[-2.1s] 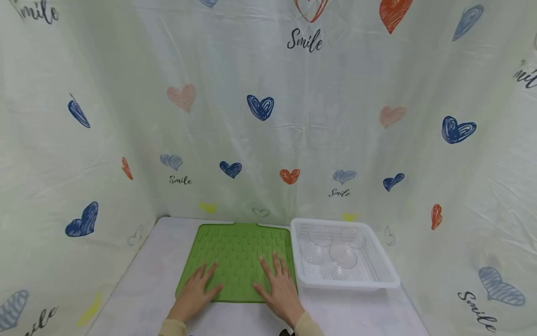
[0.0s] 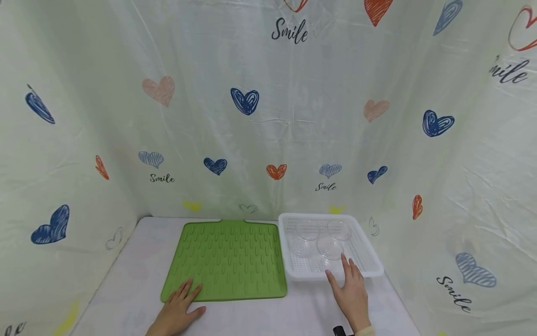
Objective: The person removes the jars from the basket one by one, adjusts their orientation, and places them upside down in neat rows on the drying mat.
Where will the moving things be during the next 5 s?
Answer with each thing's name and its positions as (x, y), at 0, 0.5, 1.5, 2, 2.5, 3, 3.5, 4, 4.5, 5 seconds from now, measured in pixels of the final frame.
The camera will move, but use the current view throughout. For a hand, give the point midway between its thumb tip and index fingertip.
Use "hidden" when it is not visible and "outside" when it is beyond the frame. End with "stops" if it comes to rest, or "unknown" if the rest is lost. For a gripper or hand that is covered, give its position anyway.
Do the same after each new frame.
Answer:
clear plastic jar: (329, 254) (329, 254) (329, 253) (328, 252) (327, 248) (328, 246) (329, 244) (330, 240) (325, 236) (317, 232)
right hand: (334, 267) (337, 263) (327, 263) (327, 259) (328, 251) (328, 248) (330, 248) (330, 243) (326, 236) (316, 231)

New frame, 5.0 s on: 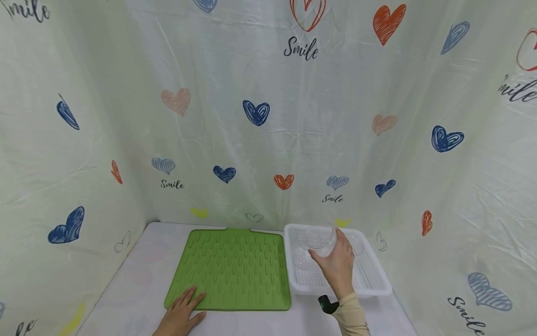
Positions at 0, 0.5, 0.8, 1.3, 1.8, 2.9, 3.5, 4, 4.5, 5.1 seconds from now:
clear plastic jar: (324, 243) (303, 240) (291, 243) (284, 247) (281, 248) (279, 251) (276, 251) (273, 254) stops
left hand: (201, 309) (200, 309) (200, 309) (200, 308) (199, 302) (231, 245) (262, 245) (269, 252) (270, 253) (262, 249)
right hand: (322, 242) (302, 243) (290, 244) (280, 249) (277, 250) (274, 253) (272, 255) stops

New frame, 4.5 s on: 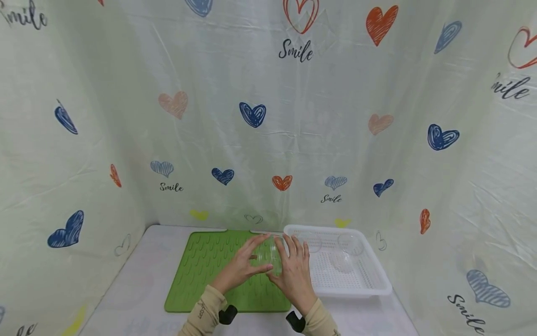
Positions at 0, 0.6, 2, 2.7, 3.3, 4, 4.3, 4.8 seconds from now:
clear plastic jar: (271, 255) (268, 253) (268, 252) (273, 251) (273, 247) (248, 223) (236, 216) (215, 215)
left hand: (268, 253) (260, 250) (251, 249) (240, 256) (200, 312) (198, 318) stops
right hand: (268, 258) (268, 258) (284, 245) (289, 245) (288, 239) (258, 216) (239, 209) (214, 207)

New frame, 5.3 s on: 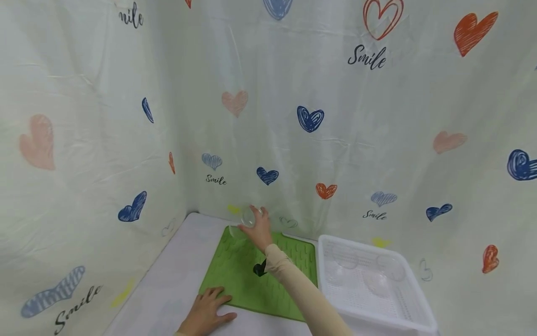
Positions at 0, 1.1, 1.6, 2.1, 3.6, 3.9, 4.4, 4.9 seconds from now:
clear plastic jar: (243, 224) (236, 238) stops
right hand: (240, 217) (234, 234) (239, 230) (261, 227) (362, 263) (370, 263) (363, 267) (350, 267)

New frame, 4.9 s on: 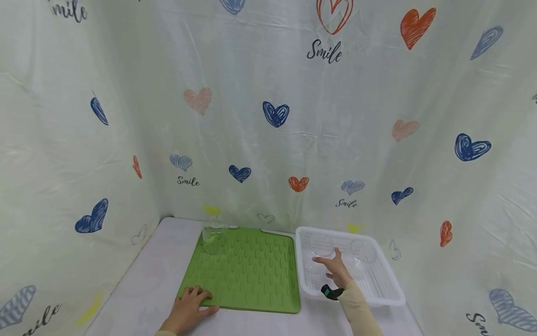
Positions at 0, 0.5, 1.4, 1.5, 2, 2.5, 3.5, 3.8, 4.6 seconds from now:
clear plastic jar: (319, 255) (319, 254) (322, 254) (324, 253) (328, 247) (323, 238) (299, 243) (294, 246) (288, 250)
left hand: (210, 309) (210, 309) (210, 309) (211, 309) (210, 310) (211, 310) (210, 310) (210, 309) (236, 249)
right hand: (325, 256) (320, 256) (323, 256) (323, 256) (329, 248) (326, 239) (301, 244) (296, 248) (289, 252)

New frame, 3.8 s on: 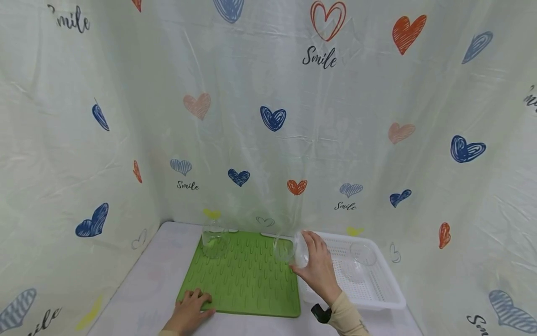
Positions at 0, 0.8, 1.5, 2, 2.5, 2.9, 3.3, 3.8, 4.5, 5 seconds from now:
clear plastic jar: (292, 248) (287, 252) (282, 254) stops
left hand: (209, 313) (235, 252) (269, 255) (272, 256) (272, 257) (270, 256) (264, 253) stops
right hand: (294, 251) (288, 255) (285, 259) (282, 261) (281, 263) (279, 263) (286, 254) (308, 238) (316, 238) (297, 247)

